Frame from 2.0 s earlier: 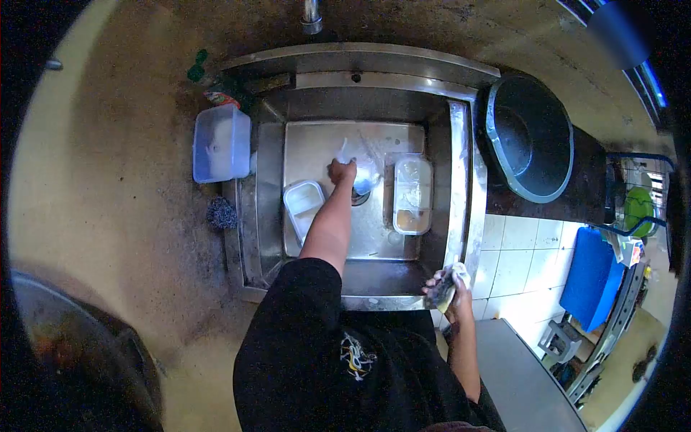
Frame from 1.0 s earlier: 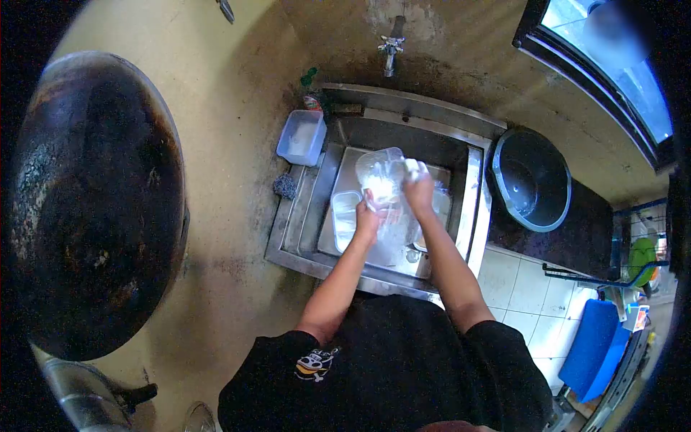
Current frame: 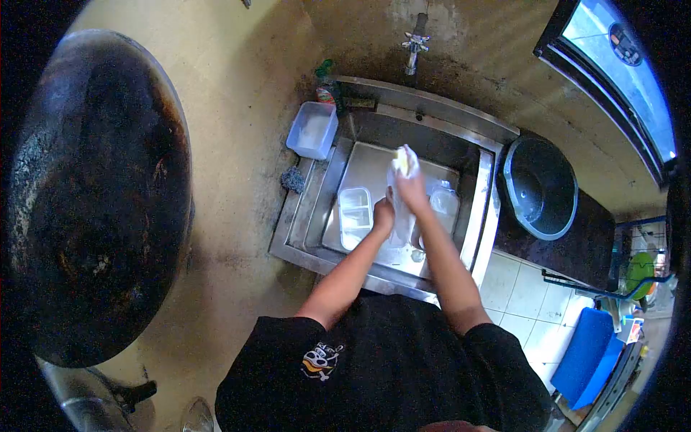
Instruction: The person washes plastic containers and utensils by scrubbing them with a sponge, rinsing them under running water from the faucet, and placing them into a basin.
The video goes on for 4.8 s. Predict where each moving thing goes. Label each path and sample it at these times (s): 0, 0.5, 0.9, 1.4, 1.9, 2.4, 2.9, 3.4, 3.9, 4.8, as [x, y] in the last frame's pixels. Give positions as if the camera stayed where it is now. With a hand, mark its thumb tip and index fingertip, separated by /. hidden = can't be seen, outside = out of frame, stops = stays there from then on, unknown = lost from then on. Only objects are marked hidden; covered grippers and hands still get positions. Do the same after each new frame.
clear plastic lid: [399, 205] [374, 185] [371, 179] [418, 123] [421, 131] [405, 126] [423, 130] [395, 128] [429, 133] [414, 118]
soapy yellow-green sponge: [404, 161] [384, 167] [312, 119] [316, 126] stops
left hand: [389, 192]/[393, 199] [353, 182]/[360, 192] [352, 168]/[355, 166] [399, 110]/[402, 113] [407, 116]/[405, 117] [396, 120]/[398, 120] [396, 122]/[392, 125] [389, 111]/[394, 118] [403, 102]/[395, 114] [396, 105]/[393, 113]
right hand: [391, 177]/[400, 158] [383, 185]/[387, 181] [317, 115]/[320, 107] [407, 43]/[419, 33] [422, 98]/[410, 102] [388, 99]/[399, 97] [436, 110]/[431, 107] [401, 103]/[397, 108] [455, 122]/[453, 123] [425, 97]/[429, 95]

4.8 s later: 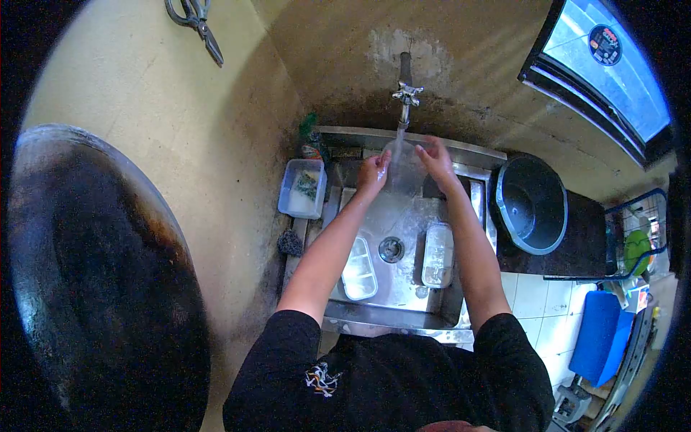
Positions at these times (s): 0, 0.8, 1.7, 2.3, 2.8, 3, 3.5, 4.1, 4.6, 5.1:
clear plastic lid: [407, 167] [417, 169] [395, 179] [424, 174] [399, 170] [425, 167] [409, 166] [401, 246] [418, 253] [532, 226]
left hand: [387, 155]/[383, 162] [376, 171]/[379, 191] [389, 168]/[393, 172] [416, 166]/[414, 159] [389, 148]/[389, 151] [411, 154]/[406, 156] [388, 144]/[388, 148] [395, 217]/[393, 226] [403, 232]/[406, 229] [356, 272]/[352, 272]
right hand: [417, 146]/[421, 142] [452, 150]/[450, 153] [401, 159]/[394, 164] [426, 125]/[424, 136] [402, 125]/[397, 134] [428, 106]/[431, 110] [423, 155]/[435, 145] [419, 258]/[417, 237] [431, 283]/[427, 262] [541, 224]/[545, 220]

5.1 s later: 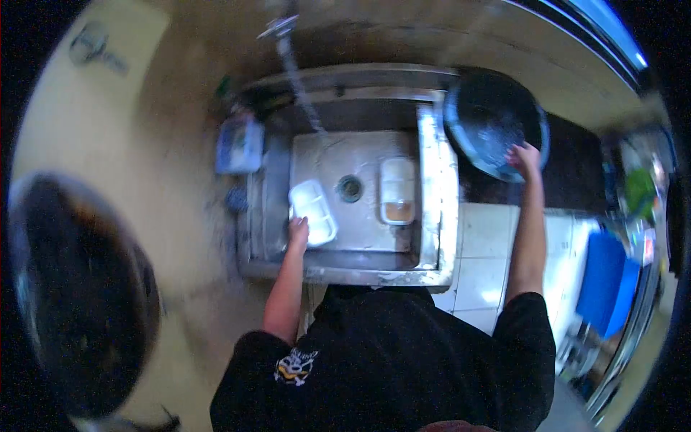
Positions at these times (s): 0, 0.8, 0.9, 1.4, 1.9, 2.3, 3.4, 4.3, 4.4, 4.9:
clear plastic lid: [500, 148] [482, 135] stops
white three-compartment container: [313, 213] [322, 199] [321, 185] [326, 122] [333, 88] [307, 117] [309, 101] [276, 126] [274, 126] [277, 116]
left hand: [305, 216]/[303, 217] [307, 208]/[304, 207] [303, 190]/[300, 189] [308, 115]/[308, 109] [313, 89]/[313, 87] [282, 119]/[283, 120] [290, 104]/[290, 104] [271, 132]/[261, 133] [271, 131]/[262, 133] [277, 122]/[266, 121]
right hand: [512, 145]/[518, 142] [346, 178]/[348, 162] [340, 158]/[343, 144] [315, 63]/[302, 75] [344, 77]/[344, 80] [331, 93]/[330, 93] [300, 101]/[305, 80] [273, 132]/[284, 114] [269, 137]/[277, 117] [272, 128]/[285, 107]

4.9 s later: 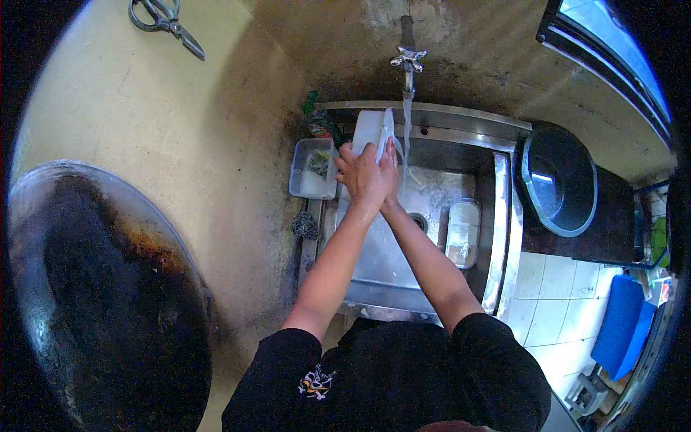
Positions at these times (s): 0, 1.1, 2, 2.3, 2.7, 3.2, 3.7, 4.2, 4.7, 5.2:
white three-compartment container: [374, 149] [388, 158] [403, 162] [409, 167] [414, 170] [414, 168] [413, 173] [433, 144] [393, 170] [388, 198]
small pale utensils: hidden hidden [400, 200] [414, 201] [418, 206] [422, 212] [426, 216] [464, 245] [433, 144] [422, 126]
left hand: [383, 159]/[371, 156] [393, 177]/[388, 170] [399, 171]/[389, 174] [399, 168]/[390, 169] [412, 170]/[404, 168] [399, 165]/[392, 165] [393, 174]/[392, 173] [414, 139]/[413, 139] [375, 169]/[376, 151] [368, 194]/[380, 174]
right hand: [368, 162]/[384, 142] [403, 170]/[390, 169] [396, 202]/[399, 197] [415, 203]/[415, 197] [436, 192]/[438, 189] [429, 209]/[429, 211] [423, 221]/[430, 220] [460, 249]/[463, 246] [426, 151]/[421, 156] [415, 131]/[411, 135]

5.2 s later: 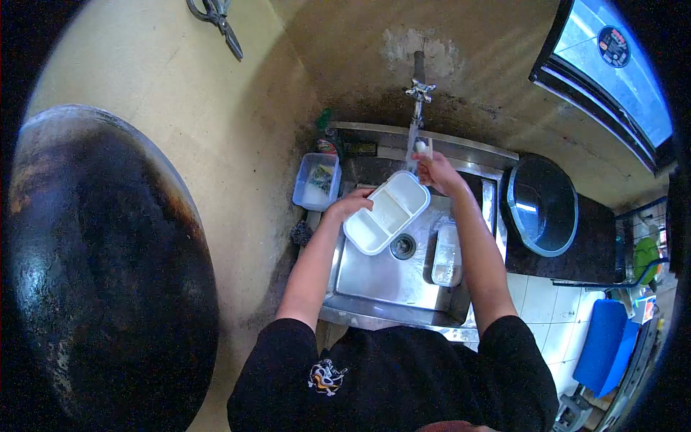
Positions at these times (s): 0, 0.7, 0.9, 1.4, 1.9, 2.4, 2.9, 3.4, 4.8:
white three-compartment container: [387, 213] [422, 174] [435, 171] [415, 190] [391, 219] [370, 220] [381, 209] [396, 209] [471, 285]
small pale utensils: [423, 150] [495, 198] [509, 218] [497, 217] [409, 154] [423, 166] [400, 213] hidden [489, 243]
left hand: [369, 208]/[380, 191] [403, 170]/[410, 158] [419, 164]/[428, 157] [404, 182]/[414, 168] [380, 230]/[384, 204] [367, 241]/[363, 215] [377, 231]/[373, 208] [397, 229]/[410, 214] [457, 286]/[454, 260]
right hand: [417, 154]/[413, 157] [491, 191]/[483, 191] [503, 210]/[495, 210] [489, 212]/[482, 213] [400, 151]/[395, 154] [412, 160]/[414, 174] [392, 207]/[375, 205] [413, 205]/[396, 197] [488, 246]/[487, 243]

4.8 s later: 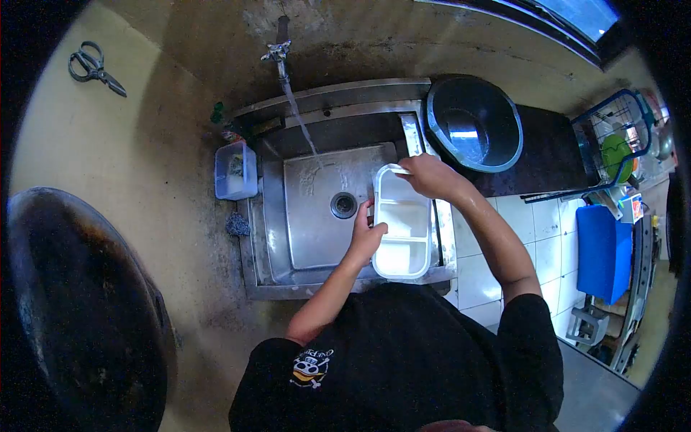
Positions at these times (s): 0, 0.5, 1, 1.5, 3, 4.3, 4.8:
white three-compartment container: [402, 221] [412, 226] [412, 225] [393, 211] [444, 194] [489, 252] [482, 245]
small pale utensils: [401, 172] [410, 177] [406, 213] hidden hidden hidden hidden
left hand: [384, 227]/[375, 201] [393, 231]/[385, 205] [393, 232]/[384, 206] [378, 211]/[367, 202] [441, 207]/[415, 192] [471, 219]/[481, 219] [470, 235]/[466, 200]
right hand: [398, 175]/[400, 173] [407, 184]/[408, 184] [416, 214]/[415, 210] [426, 245]/[417, 221] [508, 203]/[504, 176] [515, 260]/[501, 257] [508, 240]/[512, 223]

